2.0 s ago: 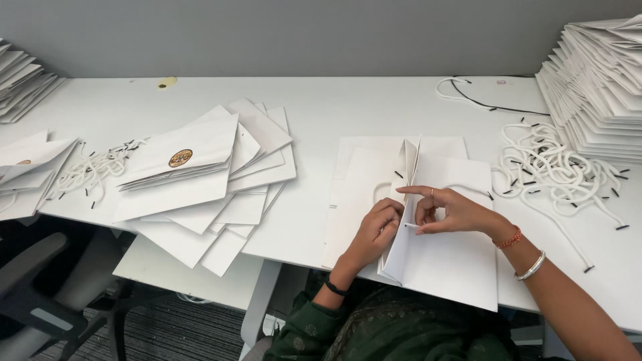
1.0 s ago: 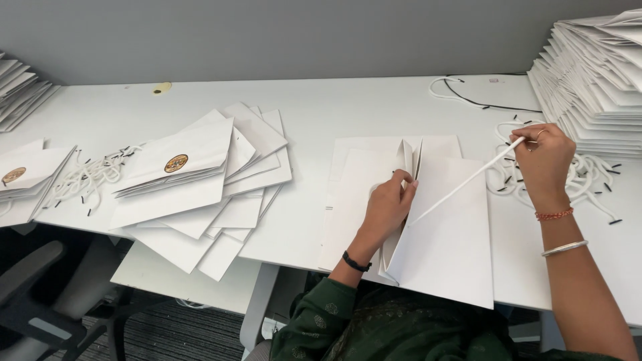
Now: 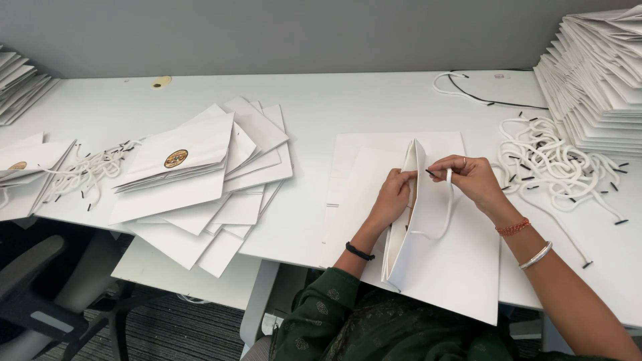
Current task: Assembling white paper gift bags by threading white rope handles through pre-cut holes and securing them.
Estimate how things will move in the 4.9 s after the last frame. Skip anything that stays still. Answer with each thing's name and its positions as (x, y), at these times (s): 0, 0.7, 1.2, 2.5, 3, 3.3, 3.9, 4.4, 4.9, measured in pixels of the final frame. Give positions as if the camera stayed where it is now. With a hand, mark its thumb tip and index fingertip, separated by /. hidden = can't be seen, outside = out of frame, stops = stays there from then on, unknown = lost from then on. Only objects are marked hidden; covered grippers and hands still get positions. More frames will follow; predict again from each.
white paper gift bag with round logo: (423, 233) (425, 234) (424, 232) (417, 226) (409, 227) (440, 187) (520, 117) outside outside
white rope handle with black tips: (448, 211) (447, 214) (444, 210) (501, 166) (478, 173) (545, 135) hidden hidden hidden
left hand: (405, 183)/(419, 173) (418, 176)/(419, 181) (414, 176)/(415, 184) (437, 204)/(427, 188) (418, 195)/(408, 169) (371, 172)/(357, 146) (379, 186)/(358, 150) (386, 204)/(371, 179) (393, 211)/(372, 180)
right hand: (444, 173)/(432, 168) (427, 176)/(423, 166) (441, 171)/(427, 169) (518, 131)/(514, 133) (486, 167)/(478, 167) (536, 119)/(531, 121) unknown

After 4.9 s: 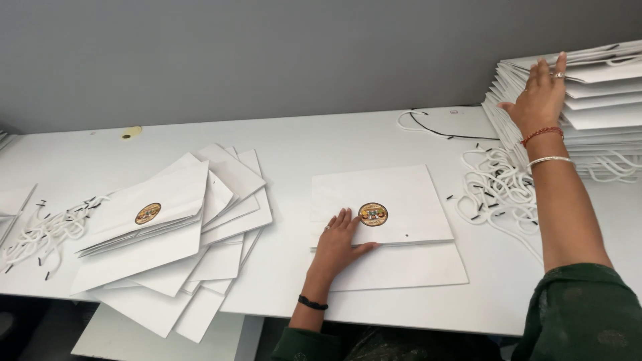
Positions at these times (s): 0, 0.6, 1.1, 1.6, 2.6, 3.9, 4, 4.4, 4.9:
white paper gift bag with round logo: (384, 227) (383, 247) (386, 253) (405, 262) (390, 256) (383, 257) stops
white rope handle with black tips: hidden (468, 201) (463, 202) (441, 209) (404, 211) (353, 231) stops
left hand: (378, 245)/(356, 215) (380, 235)/(360, 216) (399, 246)/(392, 232) (392, 240)/(397, 212) (389, 206)/(388, 209) (404, 254)/(393, 250) (402, 261)/(395, 257) (394, 261)/(399, 260) (394, 260)/(394, 262)
right hand: (497, 105)/(529, 77) (464, 195)/(463, 188) (455, 192)/(454, 193) (434, 186)/(429, 181) (404, 214)/(398, 202) (405, 231)/(395, 211) stops

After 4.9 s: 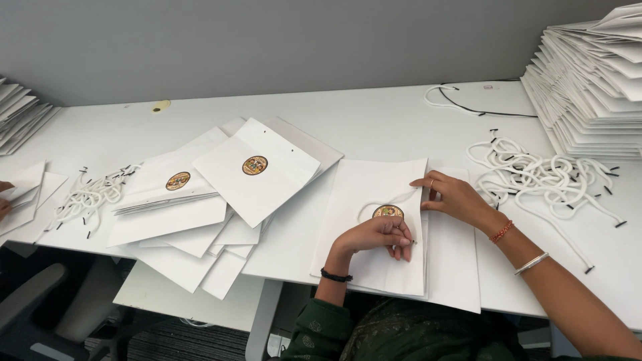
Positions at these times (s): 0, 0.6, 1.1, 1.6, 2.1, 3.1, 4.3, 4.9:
white paper gift bag with round logo: (397, 235) (396, 234) (396, 235) (396, 236) (396, 236) (422, 232) stops
white rope handle with black tips: (367, 206) (365, 206) (365, 205) (363, 205) (347, 186) stops
white rope handle with black tips: hidden hidden hidden hidden (487, 190) (540, 120) (443, 187) (449, 169)
left hand: (408, 239)/(409, 242) (410, 234)/(411, 237) (414, 240)/(411, 240) (411, 226)/(405, 236) (437, 223)/(405, 217) (406, 209)/(416, 178) (419, 211)/(423, 199) (415, 214)/(422, 186)
right hand: (422, 212)/(411, 186) (420, 209)/(428, 190) (423, 249)/(431, 247) (447, 256)/(453, 251) (483, 188)/(479, 182) (587, 114)/(593, 116) (427, 183)/(425, 175) (455, 168)/(452, 160)

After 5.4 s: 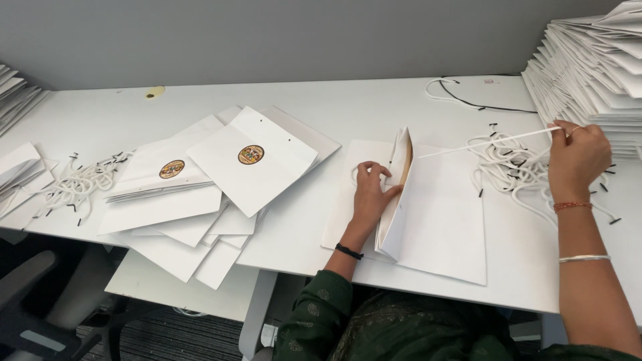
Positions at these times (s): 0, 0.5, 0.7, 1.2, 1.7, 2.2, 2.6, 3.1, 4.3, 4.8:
white rope handle with black tips: (492, 141) (500, 143) (464, 176) (455, 178) (458, 187) (458, 187) (455, 181) (432, 186) (435, 194) (434, 199)
left hand: (402, 188)/(386, 174) (395, 185)/(380, 187) (396, 186)/(386, 179) (395, 193)/(397, 191) (395, 208)/(397, 204) (403, 206)/(404, 202) (392, 208)/(404, 209) (404, 217)/(405, 214) (403, 209)/(406, 214) (408, 211)/(404, 217)
right hand: (557, 132)/(557, 126) (585, 120)/(581, 115) (541, 122)/(533, 120) (490, 224)/(483, 213) (511, 225)/(504, 215) (500, 210)/(496, 205) (497, 212)/(492, 208) (434, 222)/(430, 223) (422, 222)/(417, 220) (418, 216)/(414, 211)

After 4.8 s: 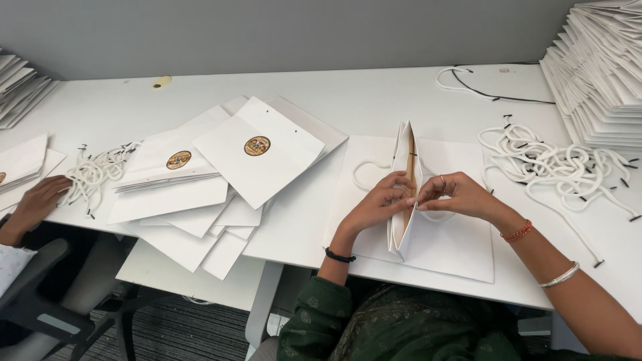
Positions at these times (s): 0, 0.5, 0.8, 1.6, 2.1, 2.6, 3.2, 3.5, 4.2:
white paper gift bag with round logo: (411, 207) (411, 207) (414, 206) (421, 228) (423, 226) (438, 219) (454, 227) (462, 230) (456, 228)
white rope handle with black tips: (355, 171) (355, 171) (355, 171) (414, 209) (456, 183) (477, 164) (491, 186) (499, 189) (501, 200)
white rope handle with black tips: (441, 191) (446, 194) (442, 178) (451, 216) (476, 177) (500, 171) (504, 173) (504, 179) (505, 169)
left hand: (414, 203)/(411, 209) (402, 181)/(409, 198) (420, 198)/(415, 178) (399, 180)/(417, 192) (404, 183)/(418, 197) (379, 180)/(358, 169) (389, 184)/(374, 190) (389, 178)/(392, 187) (395, 195)/(386, 177)
right hand: (424, 208)/(420, 204) (430, 198)/(422, 182) (441, 173)/(439, 168) (439, 211)/(421, 189) (485, 169)/(490, 162) (488, 159)/(488, 141) (492, 169)/(507, 149) (506, 169)/(506, 148) (509, 162)/(504, 153)

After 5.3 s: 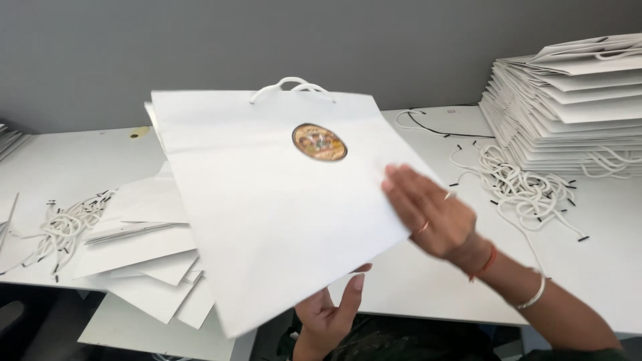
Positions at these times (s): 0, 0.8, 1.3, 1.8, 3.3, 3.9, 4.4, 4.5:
white paper gift bag with round logo: (296, 191) (481, 91) (561, 48) (561, 48) (561, 48) (561, 48) hidden hidden
white rope handle with black tips: (291, 80) (543, 21) hidden hidden hidden hidden hidden hidden
bunch of white paper bags without handles: (145, 196) (145, 196) (145, 196) (145, 196) (402, 210) (376, 224) (375, 227) (369, 228)
white rope handle with black tips: (402, 125) (402, 125) (402, 125) (402, 125) (402, 125) (402, 125) (436, 125) (442, 130)
left hand: (351, 272)/(337, 251) (389, 263)/(390, 261) (347, 255)/(354, 253) (335, 226)/(334, 224) (385, 265)/(408, 251) (356, 275)/(335, 238) (391, 344)/(384, 256) (363, 353)/(386, 267)

